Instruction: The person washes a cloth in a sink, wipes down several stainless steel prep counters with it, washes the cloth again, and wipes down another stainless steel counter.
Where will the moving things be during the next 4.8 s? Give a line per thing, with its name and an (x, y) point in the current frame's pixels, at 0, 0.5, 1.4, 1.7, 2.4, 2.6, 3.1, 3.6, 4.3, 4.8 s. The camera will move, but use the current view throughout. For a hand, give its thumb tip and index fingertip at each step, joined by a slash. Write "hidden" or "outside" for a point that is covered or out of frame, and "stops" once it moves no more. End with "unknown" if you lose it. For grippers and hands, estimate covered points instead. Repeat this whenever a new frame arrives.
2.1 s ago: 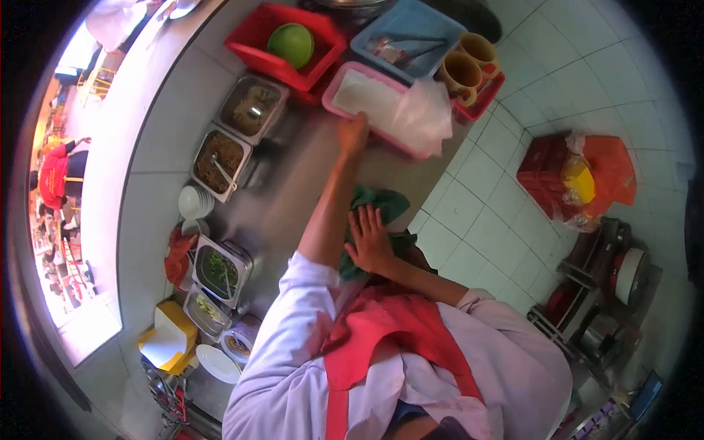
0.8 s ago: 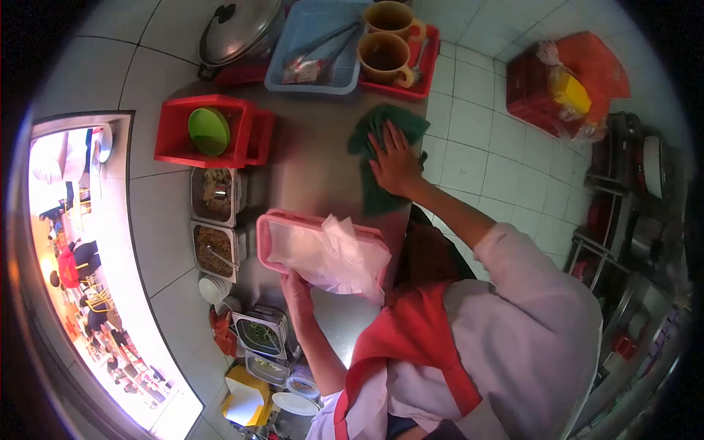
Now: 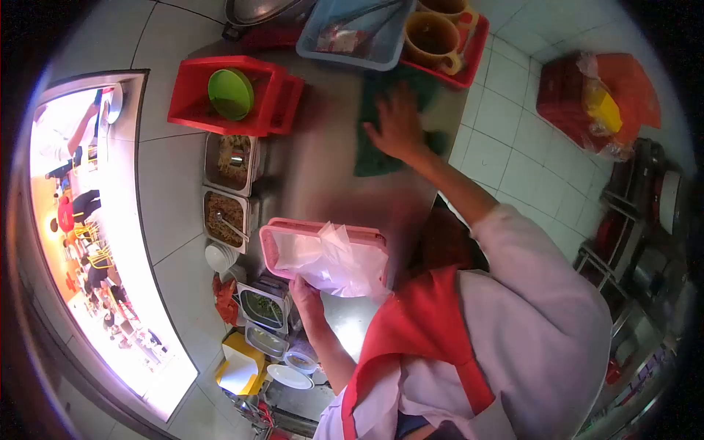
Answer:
pink plastic basket with plastic sheets: (324, 257) (334, 267) (338, 285) (329, 294) (337, 269) (337, 246) (347, 155) stops
green cloth: (394, 121) (334, 108) (358, 195) (326, 222) (326, 116) (329, 110) (431, 125) (430, 123) (391, 96) (396, 108)
left hand: (300, 267)/(307, 259) (315, 278)/(317, 273) (322, 300)/(329, 296) (313, 312)/(320, 307) (315, 286)/(320, 281) (313, 261)/(316, 253) (312, 161)/(317, 163) (209, 80)/(226, 74) (210, 84)/(223, 80) (204, 144)/(206, 147)
right hand: (370, 121)/(383, 92) (318, 100)/(310, 71) (353, 198)/(331, 189) (326, 237)/(309, 221) (302, 120)/(295, 103) (309, 117)/(304, 98) (423, 150)/(415, 124) (418, 150)/(414, 123) (309, 87)/(307, 74) (365, 113)/(356, 96)

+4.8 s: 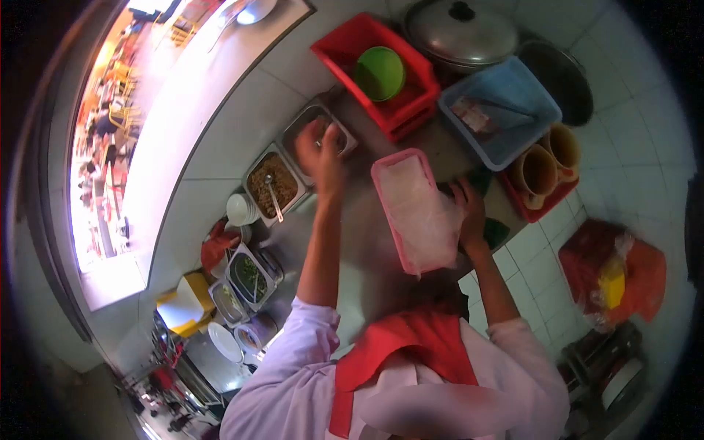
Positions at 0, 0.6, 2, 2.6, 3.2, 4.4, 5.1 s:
pink plastic basket with plastic sheets: (414, 210) (414, 210) (408, 222) (327, 326) (320, 313) (446, 191) (449, 184)
green cloth: (480, 207) (447, 154) (459, 272) (352, 193) (382, 289) (500, 237) (425, 261)
left hand: (322, 121)/(315, 121) (261, 197)/(252, 198) (378, 246)/(369, 236) (330, 350)/(325, 341) (319, 336)/(316, 325) (447, 220)/(444, 218) (367, 280)/(374, 279)
right hand: (455, 193)/(458, 174) (453, 158)/(454, 138) (473, 261)/(471, 247) (338, 208)/(325, 196) (385, 304)/(372, 294) (489, 260)/(501, 243) (403, 275)/(397, 250)

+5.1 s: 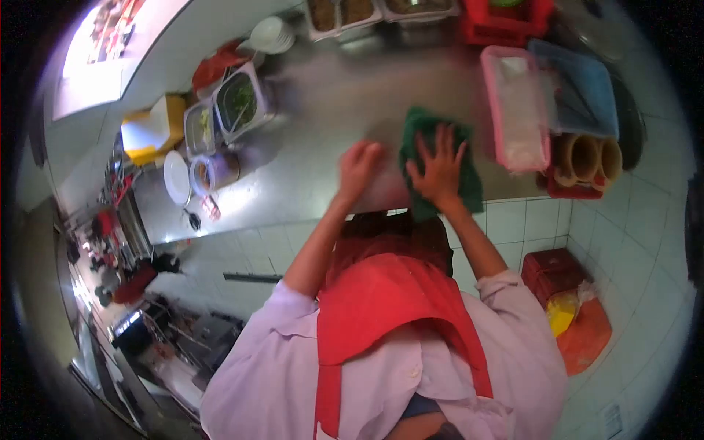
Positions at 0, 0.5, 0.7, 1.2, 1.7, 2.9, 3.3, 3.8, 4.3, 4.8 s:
green cloth: (440, 163) (309, 197) (289, 177) (281, 176) stops
white plate: (177, 178) (177, 178) (177, 178) (177, 175) (178, 186) (200, 284) (210, 271) (325, 198) (405, 160) (413, 168)
steel bowl of meatballs: hidden (193, 191) (193, 191) (194, 188) (192, 207) (202, 327) (212, 322) (279, 268) (336, 229) (334, 220)
steel pan of pale sliced vegetables: (200, 129) (200, 129) (200, 129) (200, 129) (200, 129) (204, 118) (175, 104) (426, 74) (436, 56) (439, 55)
steel pan of chopped green onions: (240, 101) (240, 101) (240, 101) (240, 101) (240, 101) (240, 101) (240, 101) (240, 101) (240, 101) (294, 85)
left hand: (376, 146)/(381, 150) (199, 190)/(206, 186) (201, 185)/(205, 176) (179, 196)/(186, 192) (180, 210)/(179, 211) (214, 308)/(212, 308) (223, 294)/(220, 290) (288, 219)/(284, 217) (347, 183)/(345, 186) (270, 101)/(265, 92)
right hand: (412, 163)/(420, 134) (294, 216)/(278, 205) (267, 194)/(254, 180) (276, 222)/(268, 205) (264, 223)/(259, 209) (204, 129)/(216, 123) (192, 110)/(193, 102) (462, 82)/(467, 73) (470, 82)/(483, 73) (444, 178)/(456, 165)

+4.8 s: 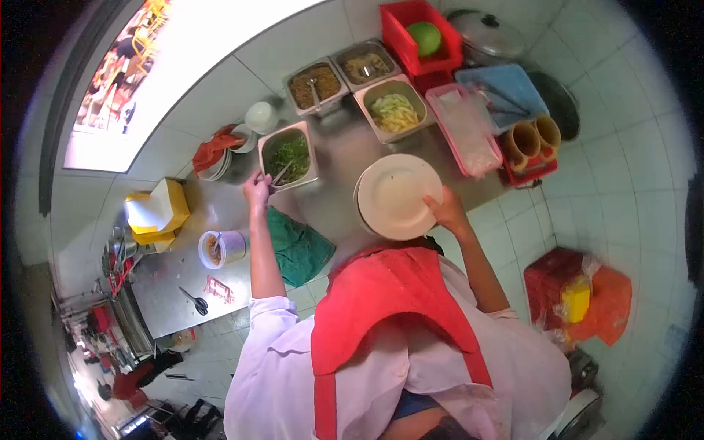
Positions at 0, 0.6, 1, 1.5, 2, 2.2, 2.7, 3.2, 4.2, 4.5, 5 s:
green cloth: (297, 247) (297, 247) (292, 247) (311, 241) (334, 234) (334, 234) (334, 234) (334, 234) (334, 234) (328, 226) (336, 214)
white plate: (400, 197) (438, 191) (440, 180) (483, 176) (417, 199) (395, 201) (368, 205) (381, 200) (429, 185) stops
steel bowl of meatballs: (362, 209) (488, 189) (488, 189) (488, 189) (488, 189) (488, 189) (488, 189) (488, 189) hidden hidden hidden
steel pan of chopped green onions: (288, 157) (338, 133) stops
yellow-brown mug: (546, 134) (546, 134) (546, 134) (546, 134) (546, 134) (546, 134) (561, 129) (486, 173) (547, 139) stops
left hand: (269, 173)/(264, 167) (316, 156)/(313, 151) (311, 240)/(292, 230) (341, 235)/(328, 219) (393, 206)/(386, 194) (369, 206)/(363, 199) (341, 211)/(337, 206) (354, 202)/(349, 198) (375, 192)/(368, 196) (333, 223)/(313, 214) (314, 280)/(308, 266)
right hand: (426, 195)/(432, 185) (459, 192)/(473, 189) (468, 181)/(485, 170) (511, 178)/(514, 173) (478, 181)/(482, 177) (544, 154)/(555, 156) (579, 152)/(576, 151) (482, 191)/(490, 191) (555, 148)/(554, 150) (540, 172)/(540, 173) (341, 203)/(353, 182)

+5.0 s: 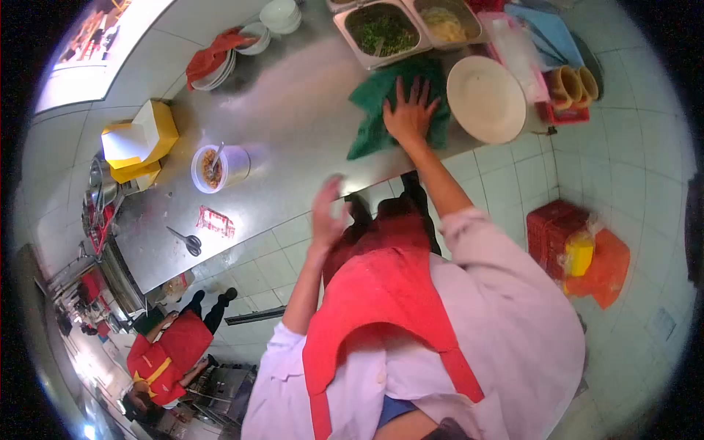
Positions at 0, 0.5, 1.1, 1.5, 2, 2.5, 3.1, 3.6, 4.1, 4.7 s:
green cloth: (398, 107) (376, 138) (329, 159) (399, 116) (399, 116) (399, 116) (399, 116) (399, 116) (399, 116) (349, 138)
plastic tub of fried topping with spoon: (220, 167) (217, 166) (215, 156) (273, 146) (341, 121) (312, 128) (399, 111) (419, 97) (410, 104) (412, 102)
white plate: (486, 99) (486, 99) (486, 99) (486, 99) (486, 99) (486, 99) (474, 99) (472, 79) (483, 79) (483, 79)
steel bowl of meatballs: hidden hidden hidden hidden hidden hidden (470, 138) (478, 122) (508, 118) hidden
green plastic bowl: outside outside outside outside outside (461, 51) (413, 116) stops
left hand: (343, 197)/(337, 180) (202, 175)/(208, 167) (204, 172)/(208, 161) (256, 165)/(256, 151) (318, 142)/(314, 112) (295, 154)/(286, 122) (386, 119)/(386, 99) (403, 97)/(405, 89) (393, 102)/(394, 96) (355, 153)/(340, 131)
right hand: (381, 107)/(396, 85) (368, 118)/(382, 96) (319, 167)/(306, 151) outside outside (507, 50)/(509, 52) (462, 132)/(464, 134) (465, 112)/(472, 105) (495, 117)/(504, 113) (472, 139)/(467, 144)

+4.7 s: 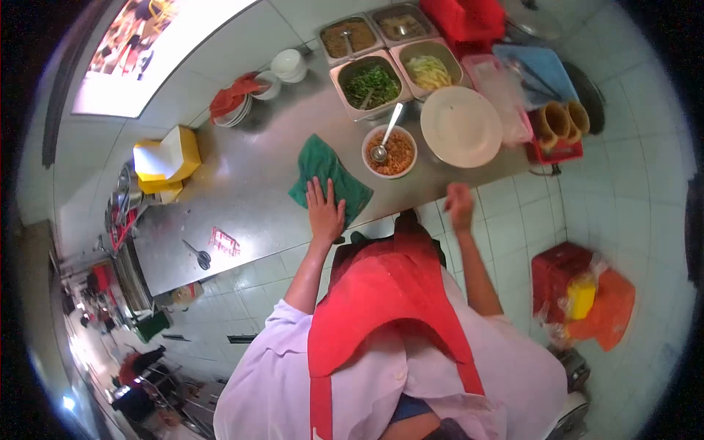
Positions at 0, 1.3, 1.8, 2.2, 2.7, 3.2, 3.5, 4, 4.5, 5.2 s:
green cloth: (329, 184) (269, 199) (259, 197) (259, 197) (282, 204) (304, 122) (296, 163) (297, 159) (305, 156) (308, 145)
small red and clear packet: (224, 242) (199, 240) (265, 189) (532, 80) (506, 70) hidden hidden hidden hidden hidden
left hand: (343, 196)/(331, 176) (210, 243)/(210, 241) (240, 230)/(243, 220) (256, 219)/(253, 213) (303, 239)/(304, 232) (233, 263)/(235, 257) (213, 215)/(216, 209) (219, 124)/(226, 122) (229, 116)/(229, 113) (194, 212)/(196, 212)
right hand: (448, 184)/(445, 189) (254, 197)/(264, 178) (293, 180)/(297, 175) (520, 91)/(521, 93) (269, 214)/(263, 198) (268, 114)/(280, 96) (262, 154)/(263, 134) (269, 140)/(274, 121) (283, 139)/(287, 116) (286, 136)/(287, 117)

